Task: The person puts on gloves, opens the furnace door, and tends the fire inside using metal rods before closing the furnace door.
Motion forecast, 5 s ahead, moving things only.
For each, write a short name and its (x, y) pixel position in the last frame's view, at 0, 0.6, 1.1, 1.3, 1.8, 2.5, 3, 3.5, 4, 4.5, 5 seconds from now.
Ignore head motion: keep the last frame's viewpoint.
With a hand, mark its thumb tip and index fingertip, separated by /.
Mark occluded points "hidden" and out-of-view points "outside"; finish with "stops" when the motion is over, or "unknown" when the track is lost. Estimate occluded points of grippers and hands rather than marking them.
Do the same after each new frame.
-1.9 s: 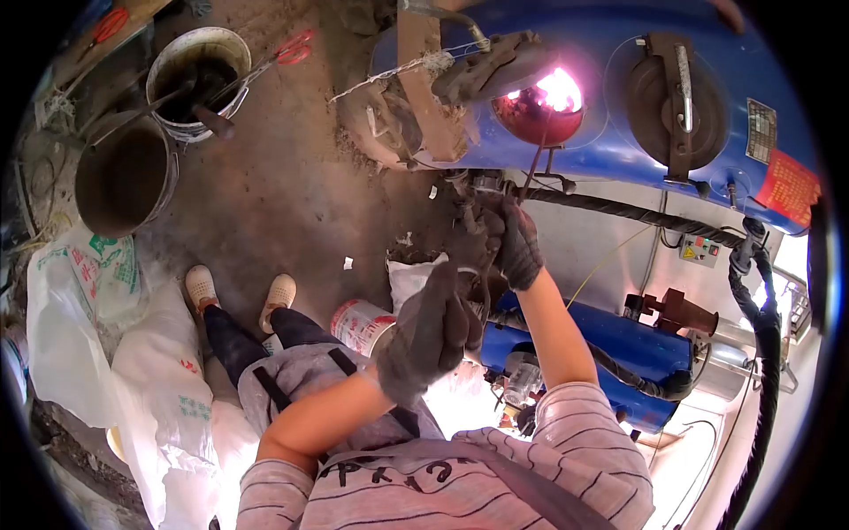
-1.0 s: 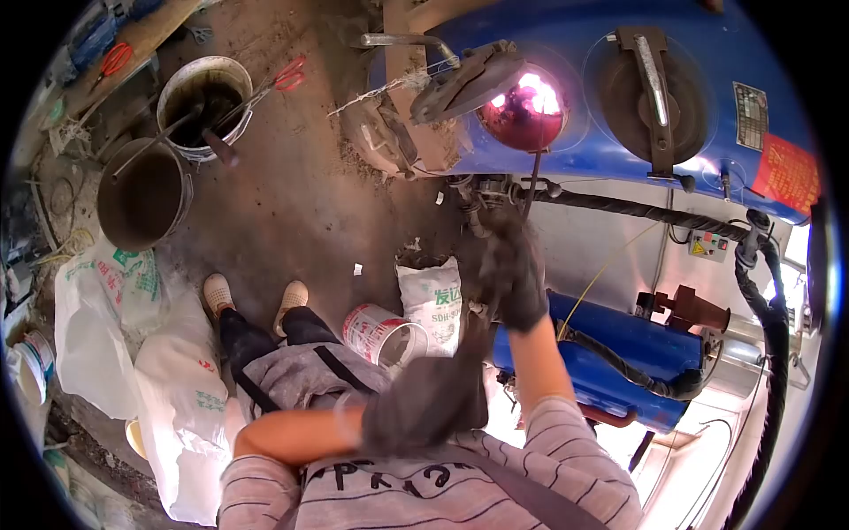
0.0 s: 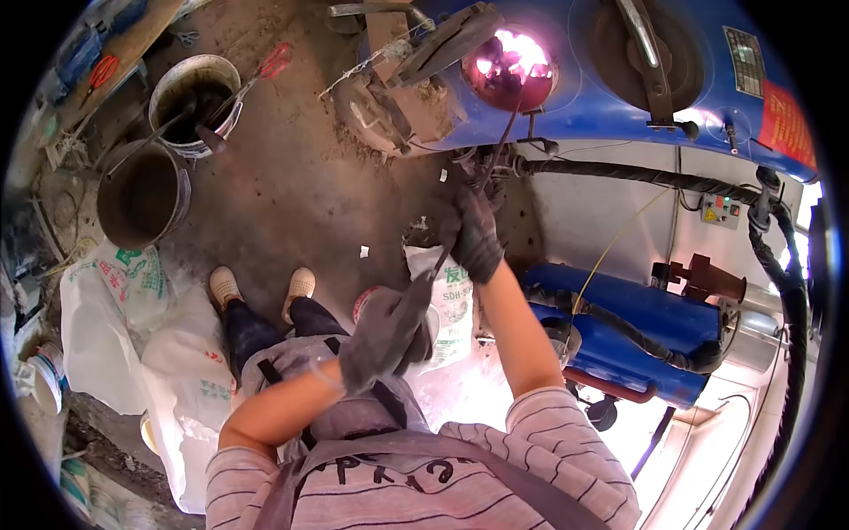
long metal poker with loop handle: (486, 180) (482, 210) (487, 148) (483, 145) (486, 134) (484, 125) (468, 190) (483, 155) (468, 206) (457, 219) (428, 221)
left hand: (427, 287)/(415, 342) (418, 335)/(413, 373) (460, 215)/(461, 252) (443, 222)/(449, 251) (443, 190)/(444, 216) (445, 164)/(455, 199) (408, 292)/(399, 329) (421, 236)/(418, 279) (412, 322)/(403, 349) (361, 365)/(360, 372) (329, 393)/(333, 388)
right hand: (462, 193)/(437, 196) (460, 224)/(438, 230) (479, 154)/(466, 151) (476, 146)/(464, 149) (483, 140)/(471, 145) (481, 128)/(467, 136) (455, 206)/(441, 209) (460, 171)/(450, 171) (449, 215)/(447, 226) (420, 241)/(397, 244) (389, 241)/(357, 244)

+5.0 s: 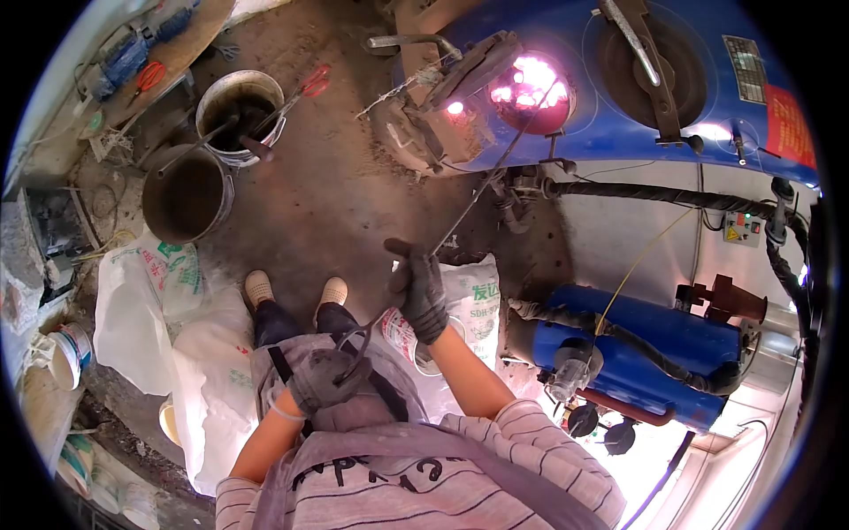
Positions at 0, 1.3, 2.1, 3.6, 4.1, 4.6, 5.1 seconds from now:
long metal poker with loop handle: (452, 229) (177, 393) (173, 190) hidden hidden hidden hidden
red-handled tongs: (289, 103) (289, 103) (288, 103) (489, 280) (542, 157) (557, 178) (530, 283)
right hand: (419, 244)/(391, 247) (104, 443)/(97, 456) (302, 86)/(305, 80) (485, 401)/(489, 366) (551, 196)/(556, 178) (549, 235)/(542, 227) (520, 382)/(516, 364)

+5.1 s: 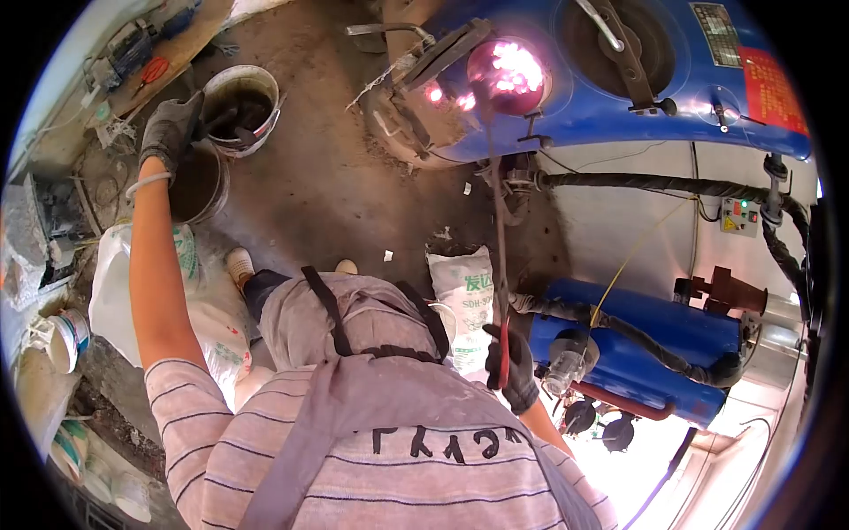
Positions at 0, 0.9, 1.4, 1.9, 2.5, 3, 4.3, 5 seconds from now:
long metal poker with loop handle: hidden (209, 106) (212, 103) (155, 194) (329, 250) (393, 195) (463, 103) (480, 104)
red-handled tongs: (501, 245) (367, 180) (323, 184) (258, 132) stops
glowing lump of coal: (466, 101) (348, 150) stops
left hand: (201, 94)/(193, 116) (195, 98)/(185, 125) (208, 113)/(196, 125) (106, 314)/(136, 317) (159, 402)/(155, 384) (299, 255)/(320, 292) (399, 140)/(422, 176) (410, 125)/(426, 137)
right hand: (494, 346)/(490, 329) (368, 197)/(370, 204) (327, 182)/(325, 187) (229, 146)/(213, 158) (298, 231)/(278, 246) (427, 155)/(405, 160) (480, 111)/(462, 113) (490, 109)/(482, 110)

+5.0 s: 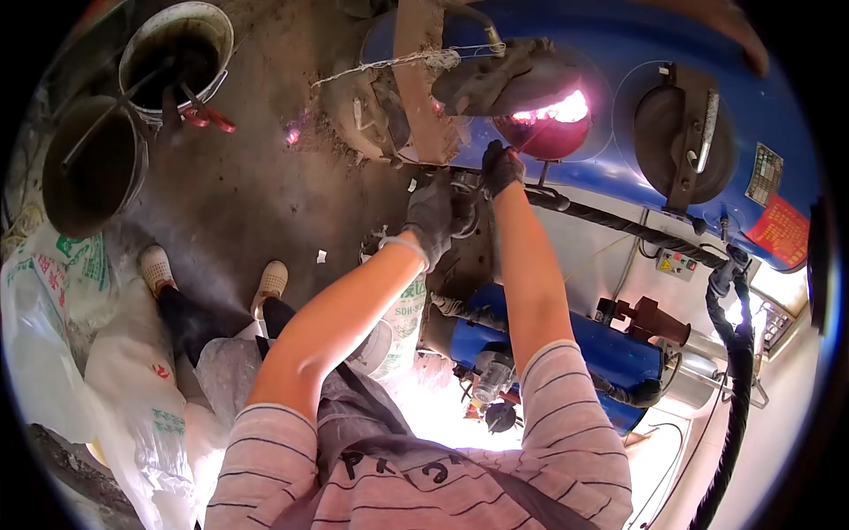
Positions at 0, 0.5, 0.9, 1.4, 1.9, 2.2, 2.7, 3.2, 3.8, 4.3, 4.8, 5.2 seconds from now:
long metal poker with loop handle: (520, 148) (540, 187) (519, 163) (506, 192) (488, 257) (502, 238) (535, 169) (527, 175) (509, 315) (540, 181) (606, 221) (568, 298)
left hand: (442, 162)/(463, 189) (488, 257)/(509, 318) (474, 182)/(486, 204) (439, 221)/(452, 261) (367, 359)/(373, 386) (403, 310)/(421, 356) (493, 181)/(509, 206) (469, 191)/(487, 221) (447, 426)/(446, 474) (515, 181)/(522, 216) (594, 269)/(617, 319) (496, 430)/(498, 460)
right hand: (511, 143)/(500, 142) (521, 196)/(491, 185) (501, 168)/(486, 166) (481, 195)/(465, 196) (425, 299)/(398, 303) (459, 259)/(437, 261) (513, 177)/(505, 190) (498, 186)/(480, 187) (464, 316)/(433, 321) (516, 177)/(504, 191) (575, 232)/(546, 242) (508, 306)/(483, 313)

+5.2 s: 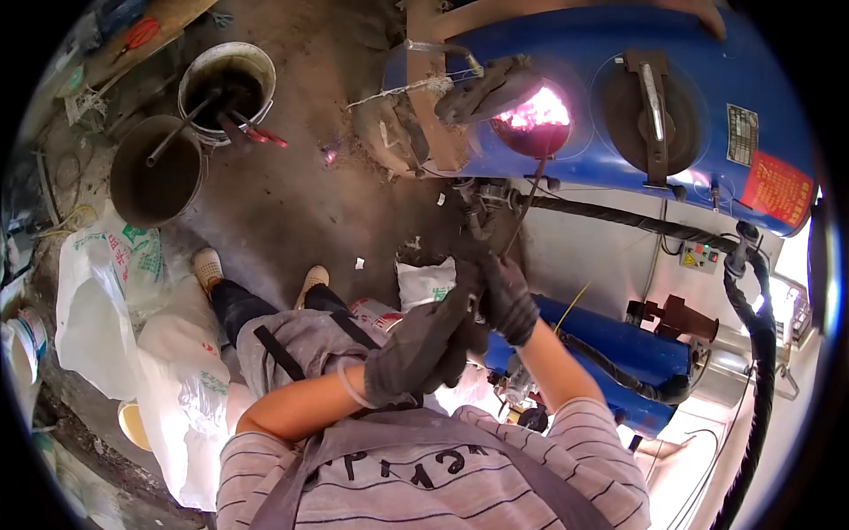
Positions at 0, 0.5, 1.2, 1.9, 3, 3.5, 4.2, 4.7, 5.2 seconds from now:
long metal poker with loop handle: (517, 228) (526, 191) (487, 274) (485, 269) (452, 298) (210, 471) (80, 211) (77, 300) (119, 255)
long-handled metal shovel: (183, 123) (183, 123) (183, 123) (183, 123) (183, 123) (183, 123) (185, 120) (214, 97) (346, 241)
left hand: (461, 305)/(472, 346) (493, 205)/(503, 237) (415, 370)/(409, 405) (432, 353)/(424, 369) (325, 441)/(327, 450) outside (77, 465)/(119, 517) (57, 436)/(98, 485) (102, 225)/(96, 259)
right hand: (484, 247)/(470, 257) (507, 190)/(492, 195) (437, 298)/(418, 301) (439, 277)/(421, 280) (384, 377)/(357, 369) (177, 528)/outside (158, 142)/(159, 157) (205, 102)/(200, 110) (421, 398)/(402, 406)

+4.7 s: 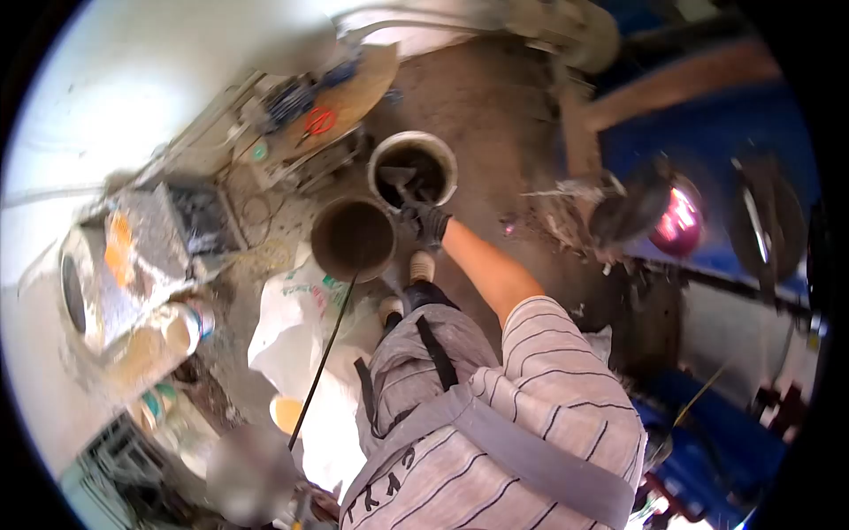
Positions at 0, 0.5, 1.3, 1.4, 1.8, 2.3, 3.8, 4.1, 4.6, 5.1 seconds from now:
long metal poker with loop handle: (322, 363) (348, 334) (363, 294) (365, 289) (372, 270) (351, 261) hidden hidden hidden hidden
long-handled metal shovel: (405, 195) (509, 347) (623, 351) (623, 339) (621, 328) (640, 290) (667, 241) (664, 279) (623, 331) (656, 257)
left hand: (286, 429)/(298, 455) (340, 319)/(328, 332) (390, 229)/(364, 230) (387, 220)/(363, 230) (377, 218)/(361, 237) (342, 231)/(332, 220) (368, 259)/(366, 272) (364, 292)/(359, 270) (351, 246)/(343, 247) (322, 254)/(320, 269)
right hand: (402, 215)/(399, 221) (521, 454)/(508, 455) (577, 440)/(568, 434) (570, 428)/(562, 427) (573, 418)/(564, 415) (621, 343)/(611, 341) (664, 261)/(661, 259) (655, 314)/(650, 318) (579, 413)/(570, 411) (639, 283)/(645, 280)

